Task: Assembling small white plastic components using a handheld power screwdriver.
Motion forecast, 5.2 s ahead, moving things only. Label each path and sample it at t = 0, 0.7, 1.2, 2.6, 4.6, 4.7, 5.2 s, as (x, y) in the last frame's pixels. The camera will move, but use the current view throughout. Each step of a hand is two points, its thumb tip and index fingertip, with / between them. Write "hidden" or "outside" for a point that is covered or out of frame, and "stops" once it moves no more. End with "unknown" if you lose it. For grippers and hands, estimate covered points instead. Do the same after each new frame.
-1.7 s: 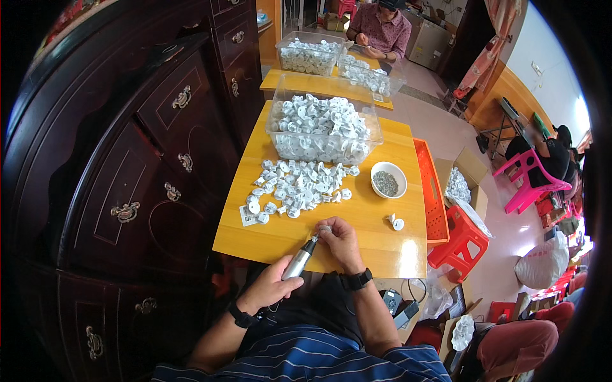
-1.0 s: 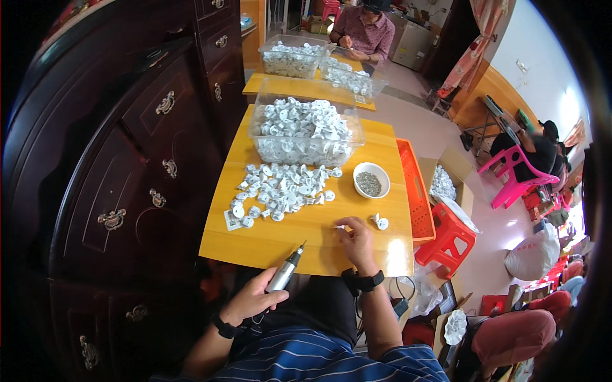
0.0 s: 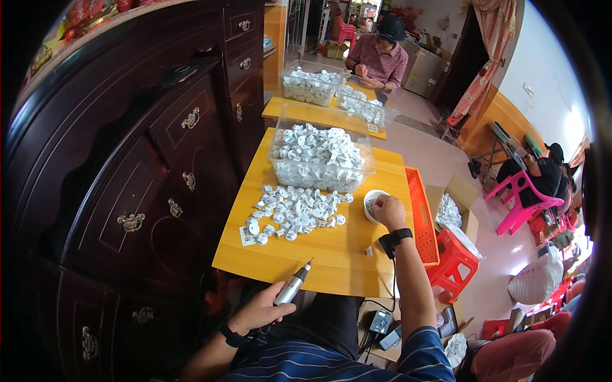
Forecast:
right hand: (377, 205)/(376, 205) (337, 246)/(337, 244) (364, 211)/(364, 211) (321, 247)/(320, 245) (334, 239)/(335, 234) (332, 241)/(333, 236) (329, 240)/(329, 238)

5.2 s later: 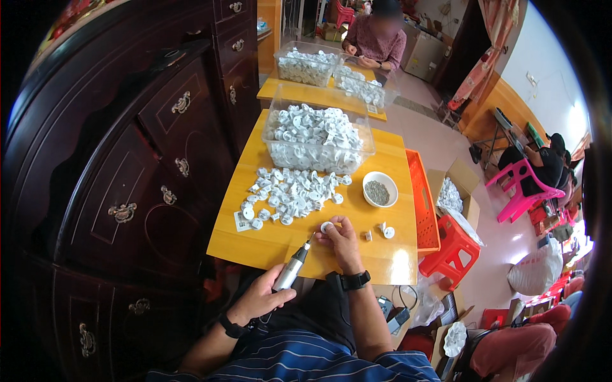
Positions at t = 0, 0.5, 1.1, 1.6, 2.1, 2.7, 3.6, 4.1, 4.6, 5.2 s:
round white plastic component: (327, 227) (322, 230) (321, 230) (320, 231) (319, 233) (327, 232) (382, 230) stops
right hand: (327, 225)/(327, 222) (321, 227)/(320, 226) (320, 228)/(319, 227) (318, 230)/(318, 228) (317, 234)/(317, 231) (325, 231)/(324, 229) (380, 188)/(384, 186) (373, 188)/(377, 190) (374, 182)/(376, 187) (329, 218)/(325, 218)

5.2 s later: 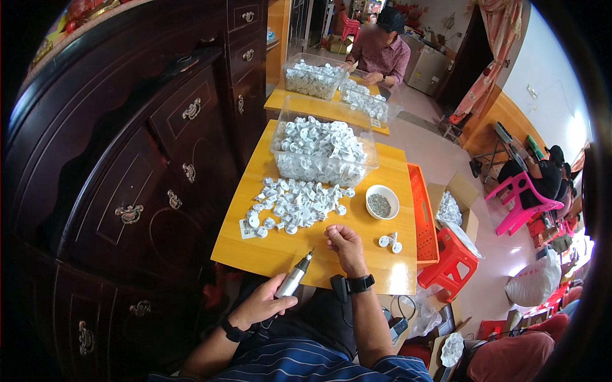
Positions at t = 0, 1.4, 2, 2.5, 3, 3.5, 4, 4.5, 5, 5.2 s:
round white plastic component: (341, 209) (341, 209) (342, 209) (336, 230) (325, 239) stops
left hand: (297, 300)/(296, 281) (293, 299)/(297, 280) (288, 296)/(289, 277) (296, 297)/(296, 276) (303, 294)/(300, 273) (304, 291)/(302, 271) stops
right hand: (332, 229)/(328, 229) (318, 243)/(315, 236) (340, 209)/(343, 202) (335, 229)/(333, 222) (323, 239)/(322, 234) stops

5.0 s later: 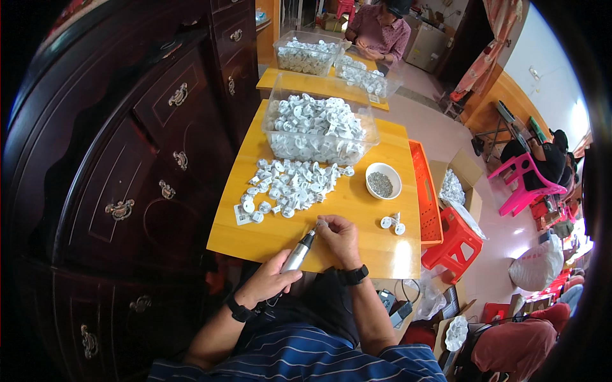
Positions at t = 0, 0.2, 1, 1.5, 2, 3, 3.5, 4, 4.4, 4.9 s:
silver power screwdriver: (297, 255) (297, 255) (287, 258) (286, 257) (287, 259) (288, 260) (282, 256) (278, 255) (280, 256) (283, 260)
round white plastic component: (321, 223) (322, 222) (383, 207) stops
round white plastic component: (348, 171) (348, 171) (348, 171) (348, 171) (348, 171) (348, 171) (348, 171) (350, 169) (341, 187) (346, 193)
left hand: (301, 274)/(302, 258) (301, 274)/(302, 260) (289, 281)/(289, 262) (289, 279)/(288, 261) (290, 281)/(289, 262) (289, 282)/(291, 261) (286, 280)/(286, 257) (281, 278)/(281, 255) (282, 279)/(282, 257) (285, 284)/(285, 260)
right hand: (320, 223)/(319, 220) (321, 221)/(319, 219) (385, 184)/(386, 184) (379, 183)/(382, 182) (370, 175)/(375, 181) (312, 217)/(315, 218) (324, 202)/(325, 201) (345, 182)/(349, 166) (341, 191)/(343, 183) (346, 197)/(346, 188)

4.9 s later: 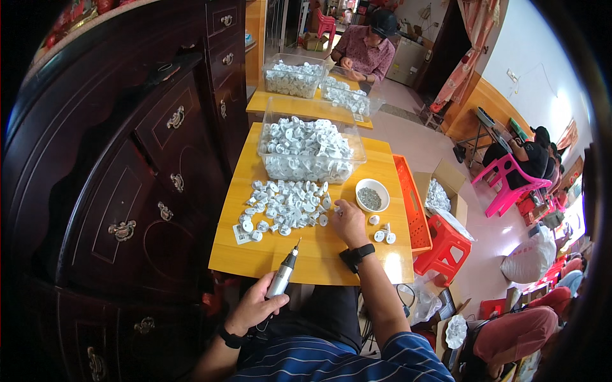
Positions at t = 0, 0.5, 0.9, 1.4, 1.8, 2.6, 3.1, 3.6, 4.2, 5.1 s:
silver power screwdriver: (283, 275) (291, 276) (295, 279) (297, 275) (297, 275) (297, 275) (294, 275) (296, 273) (293, 278) (289, 277)
round white plastic component: (338, 209) (334, 229) (323, 241) (320, 242) (319, 242) (318, 243) (315, 244) (316, 244) hidden hidden
left hand: (287, 297)/(285, 275) (296, 299)/(293, 277) (302, 298)/(297, 276) (304, 295)/(299, 274) (304, 295)/(299, 274) (304, 294)/(299, 274) (298, 294)/(297, 277) (297, 291)/(299, 280) (298, 297)/(297, 283) (294, 297)/(292, 283)
right hand: (337, 212)/(336, 205) (332, 228)/(332, 224) (319, 239)/(317, 234) (316, 242)/(314, 235) (315, 243)/(313, 237) (314, 243)/(313, 237) (313, 247)/(312, 238) (313, 247)/(312, 239) (366, 227)/(369, 217) (365, 195)/(365, 195)

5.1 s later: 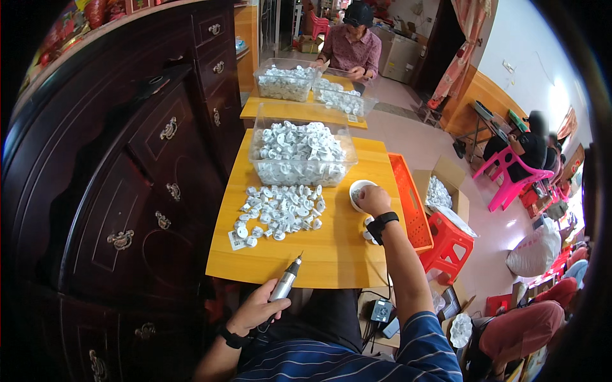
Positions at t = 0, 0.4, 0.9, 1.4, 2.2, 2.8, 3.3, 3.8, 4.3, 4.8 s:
round white plastic component: (317, 224) (317, 224) (317, 224) (317, 224) (317, 224) (321, 224) (332, 231) (329, 235) (322, 240) (320, 242)
left hand: (290, 302)/(289, 288) (293, 302)/(291, 288) (294, 304)/(292, 283) (293, 305)/(290, 284) (288, 303)/(287, 281) (287, 303)/(284, 281) (292, 302)/(290, 281) (296, 302)/(292, 280) (299, 301)/(295, 279) (302, 296)/(299, 277)
right hand: (363, 197)/(363, 197) (364, 190)/(366, 190) (312, 239)/(315, 237) (309, 245)/(310, 243) (309, 239)/(306, 236) (321, 228)/(319, 221) (325, 234)/(327, 227) (325, 234)/(322, 232) (321, 238)/(315, 237) (318, 240)/(312, 237)

